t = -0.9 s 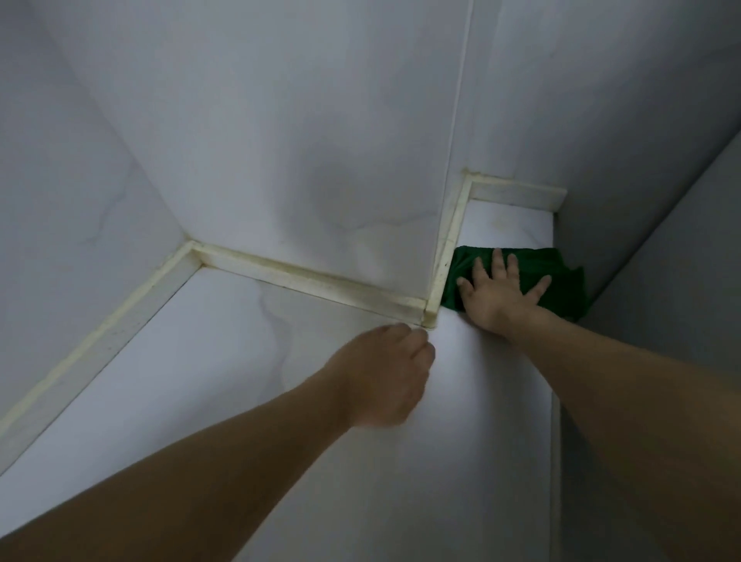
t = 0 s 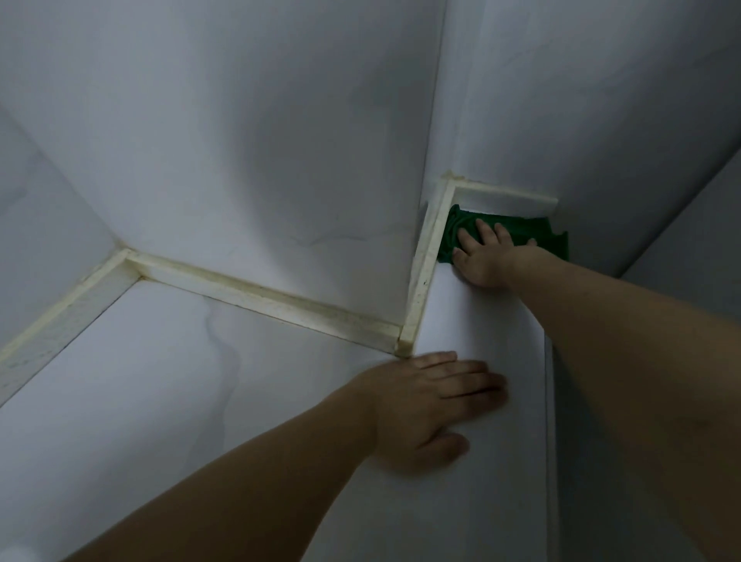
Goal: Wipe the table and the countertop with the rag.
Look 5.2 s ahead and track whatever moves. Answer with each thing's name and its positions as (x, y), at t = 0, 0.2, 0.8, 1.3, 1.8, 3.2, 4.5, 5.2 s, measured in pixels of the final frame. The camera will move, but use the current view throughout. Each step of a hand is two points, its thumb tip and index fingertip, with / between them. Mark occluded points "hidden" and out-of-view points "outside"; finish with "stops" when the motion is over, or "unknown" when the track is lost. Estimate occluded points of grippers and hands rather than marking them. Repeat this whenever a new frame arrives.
green rag: (507, 235) (507, 220) (509, 238) (508, 232) (504, 327) outside hidden hidden
left hand: (467, 429)/(497, 381) (464, 427)/(499, 379) (468, 423)/(496, 370) (468, 425)/(497, 373) (326, 423)/(337, 367) unknown
right hand: (453, 251)/(458, 230) (456, 235)/(463, 216) (453, 249)/(466, 227) (457, 247)/(468, 228) (438, 343)/(452, 308) outside unknown

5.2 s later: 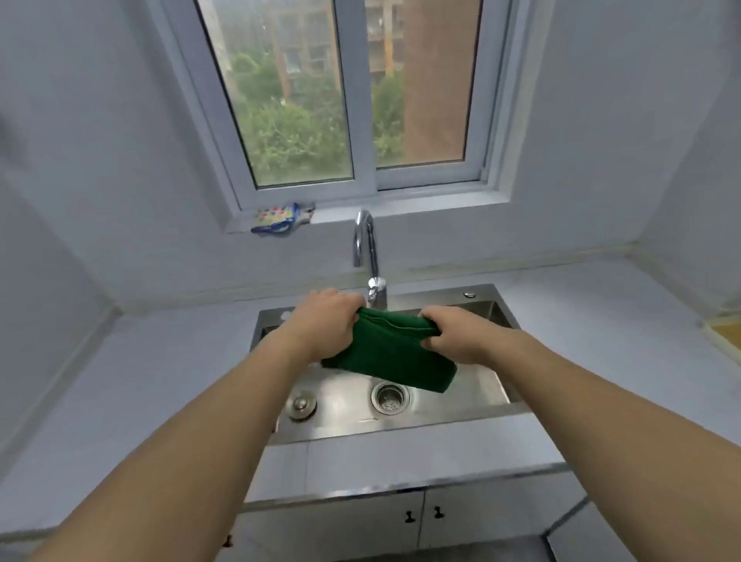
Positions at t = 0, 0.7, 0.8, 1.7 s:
green rag: (394, 349) (268, 226) (266, 222) (290, 215)
left hand: (353, 308)/(359, 312) (249, 205)/(259, 206) (246, 201)/(257, 202) (260, 202)/(262, 205)
right hand: (421, 341)/(417, 336) (290, 237)/(292, 214) (293, 229)/(288, 213) (306, 203)/(307, 203)

